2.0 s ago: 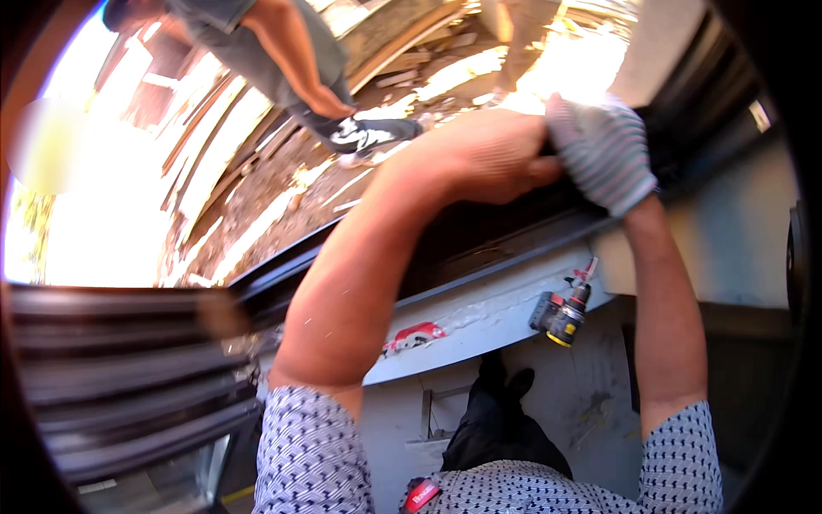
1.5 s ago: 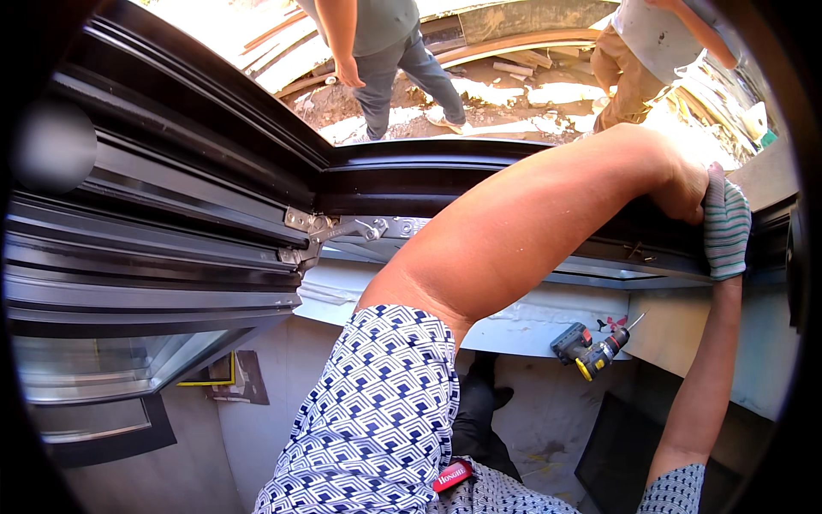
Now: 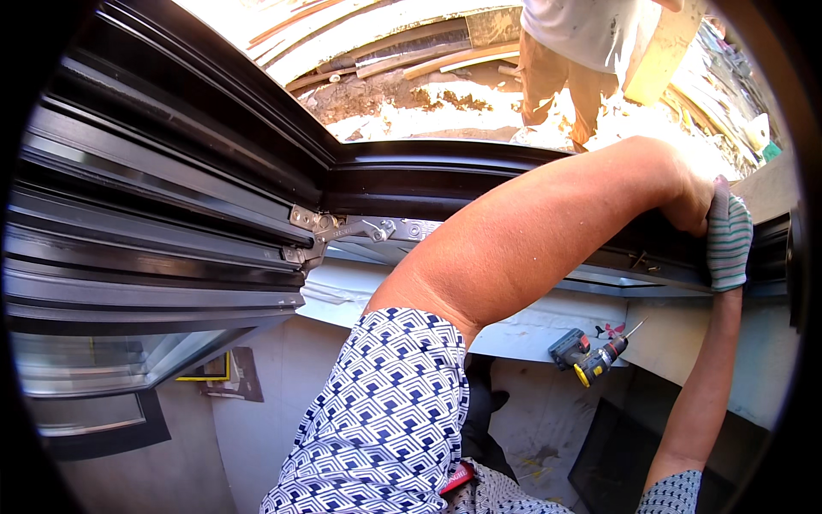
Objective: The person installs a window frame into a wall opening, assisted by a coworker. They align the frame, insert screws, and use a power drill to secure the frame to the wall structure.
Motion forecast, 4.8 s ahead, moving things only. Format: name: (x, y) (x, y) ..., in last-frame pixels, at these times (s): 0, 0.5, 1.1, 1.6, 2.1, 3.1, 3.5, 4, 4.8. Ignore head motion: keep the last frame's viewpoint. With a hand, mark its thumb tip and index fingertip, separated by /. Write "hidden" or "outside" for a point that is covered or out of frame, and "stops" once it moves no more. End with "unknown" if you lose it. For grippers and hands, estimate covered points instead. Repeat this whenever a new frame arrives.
blue and yellow cordless drill: (592, 359) (592, 359) (592, 359) (592, 359) (592, 359) (554, 352) (556, 433) (645, 412) (683, 374)
left hand: (703, 236)/(696, 209) (685, 227)/(679, 204) (678, 215)/(666, 196) (674, 210)/(667, 194) (691, 215)/(672, 195) (680, 207)/(661, 184) (685, 213)/(661, 190) stops
right hand: (716, 198)/(713, 176) (701, 190)/(698, 163) (688, 162)/(671, 188) (687, 158)/(674, 184) (709, 336)/(711, 329) (568, 361)/(565, 346) (550, 415)/(564, 405) (641, 398)/(641, 373) (681, 366)/(677, 342)

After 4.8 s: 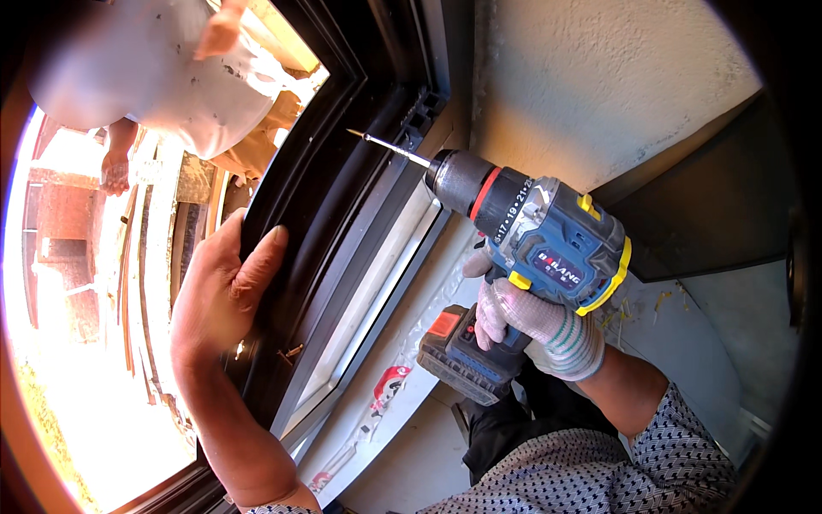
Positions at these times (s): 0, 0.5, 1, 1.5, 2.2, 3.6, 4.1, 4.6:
blue and yellow cordless drill: (539, 244) (536, 235) (530, 237) (524, 240) (523, 241) (573, 201) (550, 241) (537, 251)
right hand: (488, 297)/(469, 266) (481, 286)/(463, 261) (488, 286)/(461, 260) (484, 285)/(462, 262) (485, 288)/(467, 259) (562, 225)/(492, 226) (508, 291)/(476, 259) (488, 298)/(468, 267)

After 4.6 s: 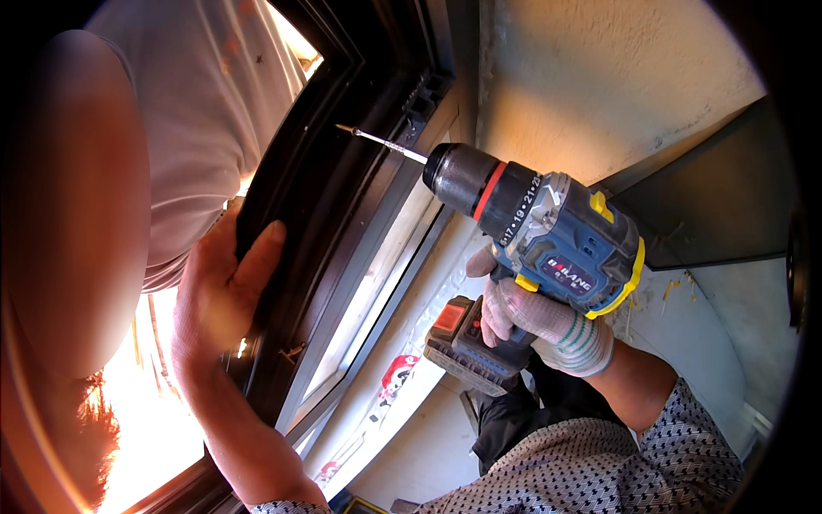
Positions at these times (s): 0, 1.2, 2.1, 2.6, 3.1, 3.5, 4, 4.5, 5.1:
blue and yellow cordless drill: (550, 247) (542, 250) (538, 253) (536, 260) (539, 257) (538, 257) (538, 257) (538, 263) (538, 251)
left hand: (275, 225)/(273, 220) (280, 221)/(273, 221) (281, 220)/(270, 225) (287, 230)/(264, 245) (287, 229)/(267, 241) (286, 229)/(269, 237) (286, 227)/(268, 235) (284, 231)/(271, 241) (285, 231)/(267, 243)
right hand: (497, 297)/(476, 261) (486, 288)/(466, 264) (480, 295)/(464, 270) (478, 285)/(466, 284) (475, 291)/(470, 288) (471, 294)/(485, 297) (476, 285)/(479, 293) (471, 296)/(479, 293) (474, 287)/(478, 285)

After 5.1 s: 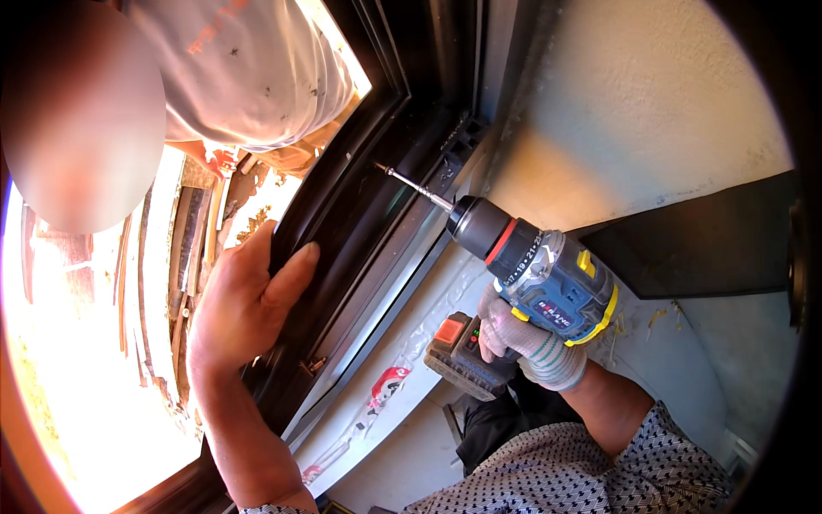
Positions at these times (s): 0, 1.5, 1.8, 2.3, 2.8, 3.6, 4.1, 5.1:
blue and yellow cordless drill: (543, 285) (537, 285) (535, 281) (541, 277) (540, 274) (538, 267) (563, 327) (505, 294)
right hand: (484, 314)/(487, 311) (475, 309)/(487, 304) (472, 304)/(483, 300) (477, 309)/(488, 300) (478, 308)/(480, 290) (479, 301)/(478, 271) (516, 343)/(519, 325) (503, 292)/(494, 290)

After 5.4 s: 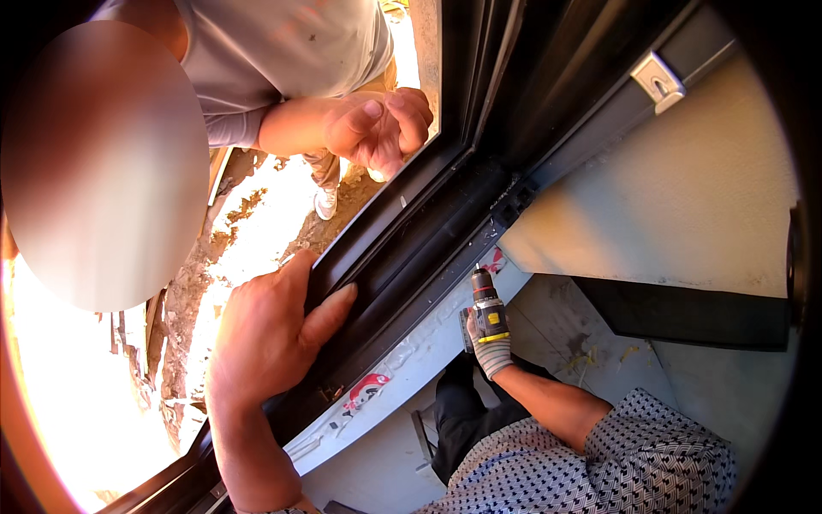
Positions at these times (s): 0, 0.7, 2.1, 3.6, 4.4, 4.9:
blue and yellow cordless drill: (485, 314) (483, 312) (472, 331) stops
left hand: (350, 292)/(307, 293) (344, 298)/(313, 285) (357, 269)/(319, 271) (364, 267)/(335, 255) (375, 273)/(343, 263) (374, 273)/(339, 265)
right hand: (481, 314)/(478, 298) (475, 307)/(478, 296) (504, 170)/(503, 93) (511, 84)/(470, 31) (348, 192)/(406, 180) (343, 195)/(401, 178)

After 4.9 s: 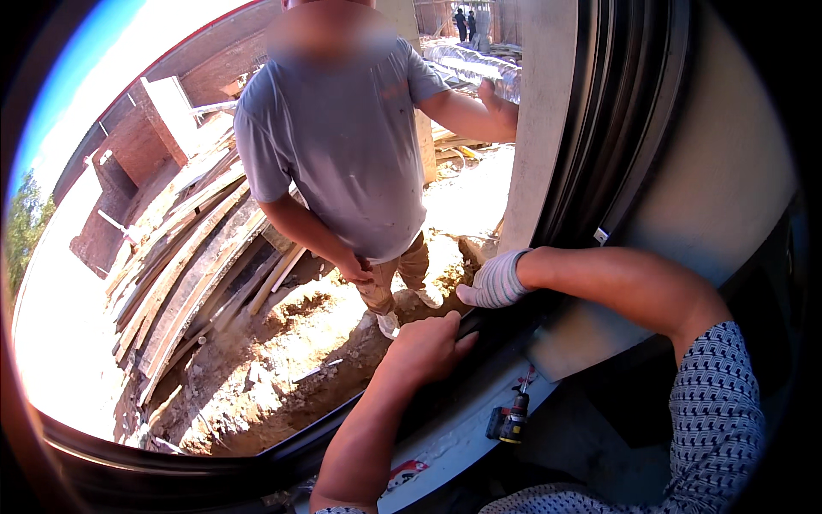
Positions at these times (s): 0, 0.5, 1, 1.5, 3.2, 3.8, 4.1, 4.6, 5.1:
left hand: (474, 338)/(447, 336) (471, 337)/(443, 336) (470, 335)/(442, 335) (466, 334)/(440, 331) (382, 407)/(360, 397) (298, 448)/(282, 425) (274, 464)/(262, 435) (262, 469)/(259, 452) (259, 467)/(252, 450)
right hand: (457, 294)/(483, 294) (513, 199)/(499, 185) (531, 156)/(534, 146) (472, 230)/(494, 220) (468, 277)/(488, 288) (462, 274)/(482, 286) (460, 275)/(480, 284) (458, 276)/(476, 285) (460, 270)/(477, 265)

